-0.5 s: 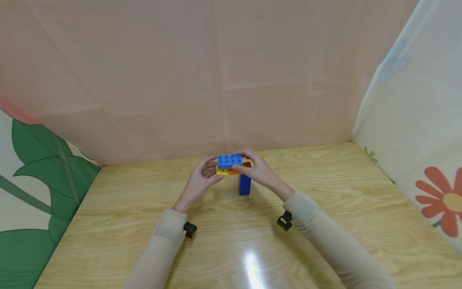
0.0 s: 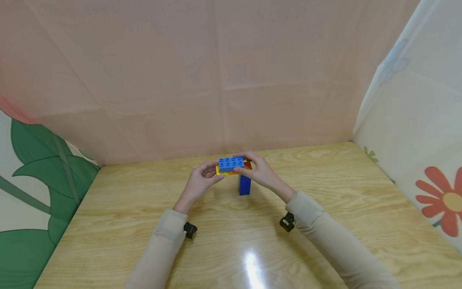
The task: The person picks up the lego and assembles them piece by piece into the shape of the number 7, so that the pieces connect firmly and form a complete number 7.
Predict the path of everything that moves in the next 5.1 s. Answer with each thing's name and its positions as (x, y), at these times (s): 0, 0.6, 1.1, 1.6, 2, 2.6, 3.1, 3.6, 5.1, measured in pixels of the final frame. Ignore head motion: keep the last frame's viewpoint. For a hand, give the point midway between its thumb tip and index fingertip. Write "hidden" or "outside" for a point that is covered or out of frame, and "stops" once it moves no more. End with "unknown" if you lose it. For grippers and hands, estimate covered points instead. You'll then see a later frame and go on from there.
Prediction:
dark blue lego column with orange plate: (245, 181) (245, 181) (245, 181) (245, 188) stops
right hand: (242, 162) (241, 163) (238, 172) (239, 170) stops

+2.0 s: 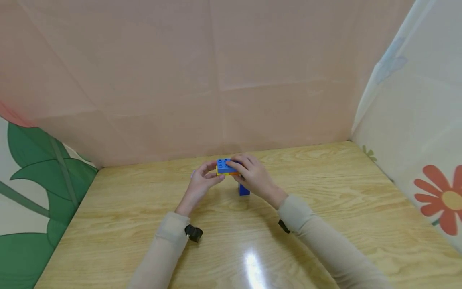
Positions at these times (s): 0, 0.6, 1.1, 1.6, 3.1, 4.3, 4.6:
left hand: (230, 169) (230, 167) (233, 168) (233, 169) (235, 170) (203, 165) (202, 174)
right hand: (238, 169) (237, 168) (237, 169) (240, 170) (240, 171) (254, 173) (254, 173)

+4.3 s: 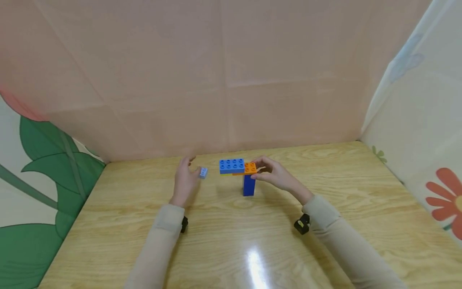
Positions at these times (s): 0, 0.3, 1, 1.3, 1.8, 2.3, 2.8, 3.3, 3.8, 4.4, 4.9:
light blue 2x2 lego brick: (204, 173) (202, 173) (201, 175) (201, 154) (235, 155) (237, 158) (238, 158) (241, 159) (248, 159) (247, 163) (247, 164)
left hand: (207, 162) (207, 172) (212, 174) (213, 154) (245, 156) (248, 159) (249, 159) (241, 161) (240, 162) (245, 166) (248, 168)
right hand: (259, 171) (259, 171) (257, 171) (255, 171) (254, 170) (254, 168) (252, 155) (253, 157) (259, 158) (258, 161) (258, 164)

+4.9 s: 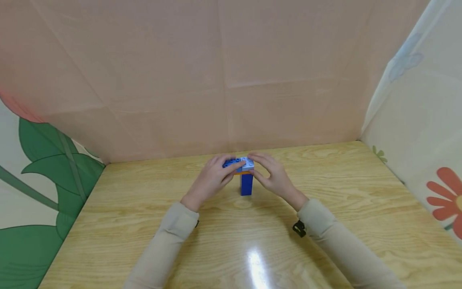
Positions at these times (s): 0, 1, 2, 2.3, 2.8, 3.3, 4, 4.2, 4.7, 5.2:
dark blue lego column with orange plate: (247, 182) (247, 182) (247, 182) (248, 183) (247, 183) (248, 183) (249, 183) (250, 185) (251, 191) (251, 196)
left hand: (249, 169) (249, 169) (250, 171) (250, 172) (249, 172) (245, 168) (232, 165) (232, 162) (231, 163) (230, 170)

